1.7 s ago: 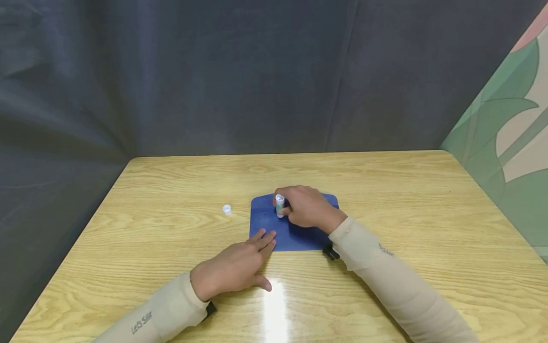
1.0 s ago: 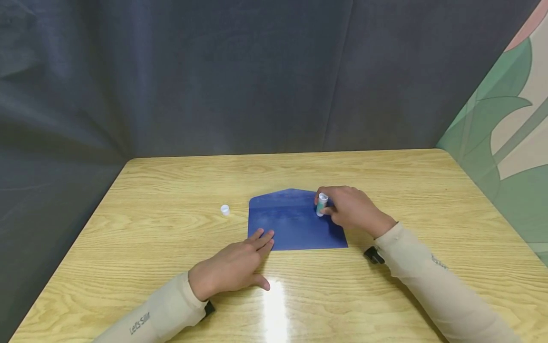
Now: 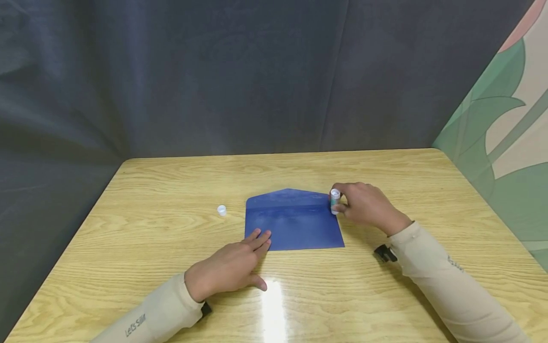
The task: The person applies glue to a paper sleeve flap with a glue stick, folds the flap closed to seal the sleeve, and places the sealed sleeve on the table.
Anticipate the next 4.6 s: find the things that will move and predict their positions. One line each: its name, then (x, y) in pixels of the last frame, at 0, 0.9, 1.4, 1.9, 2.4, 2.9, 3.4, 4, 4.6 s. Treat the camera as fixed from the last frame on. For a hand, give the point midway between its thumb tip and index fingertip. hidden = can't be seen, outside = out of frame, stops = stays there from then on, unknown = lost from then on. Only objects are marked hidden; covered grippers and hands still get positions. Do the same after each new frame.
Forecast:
white and teal glue stick: (335, 201) (322, 203) (301, 205) (277, 201) (250, 208) (249, 209) (248, 210) (259, 208) (289, 207)
right hand: (340, 207) (327, 209) (304, 210) (280, 207) (255, 211) (253, 212) (252, 212) (265, 210) (293, 211)

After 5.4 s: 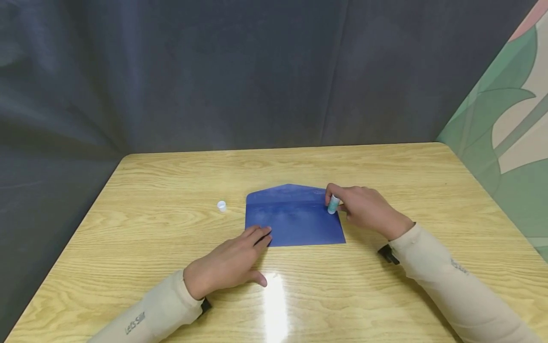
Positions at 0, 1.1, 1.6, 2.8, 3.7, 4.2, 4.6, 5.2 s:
white and teal glue stick: (333, 204) (341, 201) (338, 212) (329, 235) (328, 237) (327, 239) stops
left hand: (276, 259) (276, 259) (277, 259) (274, 238) (267, 211) (270, 215) (267, 223) (267, 227)
right hand: (342, 207) (345, 205) (341, 216) (335, 239) (334, 242) stops

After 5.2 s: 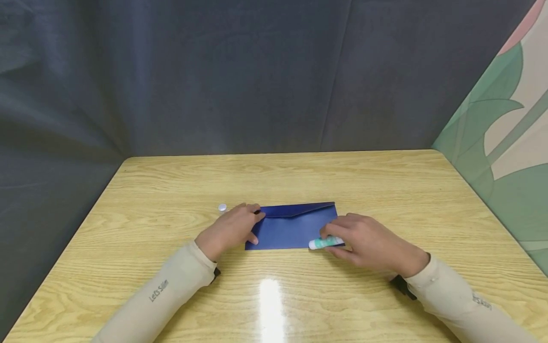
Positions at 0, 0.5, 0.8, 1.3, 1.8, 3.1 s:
blue paper envelope: (292, 226) (292, 227) (292, 226) (296, 228) (296, 227) (300, 238)
left hand: (268, 229) (274, 228) (276, 228) (290, 233) (295, 232) (321, 223)

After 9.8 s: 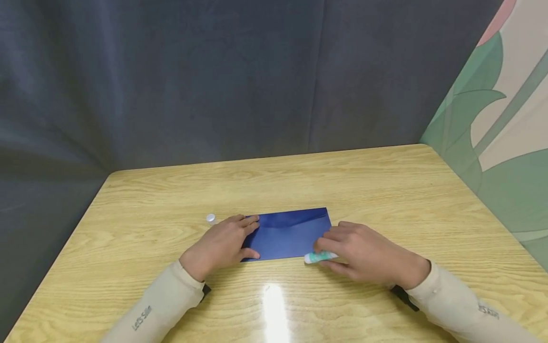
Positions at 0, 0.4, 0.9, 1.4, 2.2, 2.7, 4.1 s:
left hand: (265, 239) (270, 240) (271, 235) (276, 237) (282, 238) (288, 238) (297, 229)

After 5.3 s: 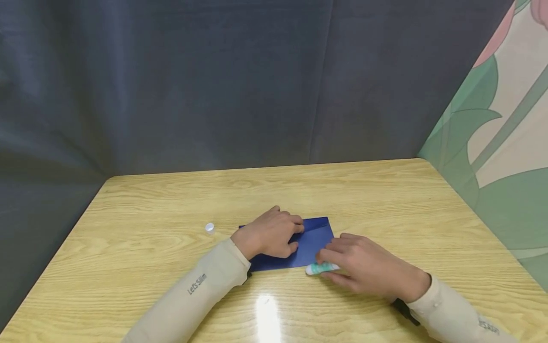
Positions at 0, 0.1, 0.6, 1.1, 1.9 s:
blue paper envelope: (301, 243) (301, 243) (303, 245) (304, 243) (291, 256)
left hand: (308, 237) (308, 236) (312, 238) (315, 234) (326, 233)

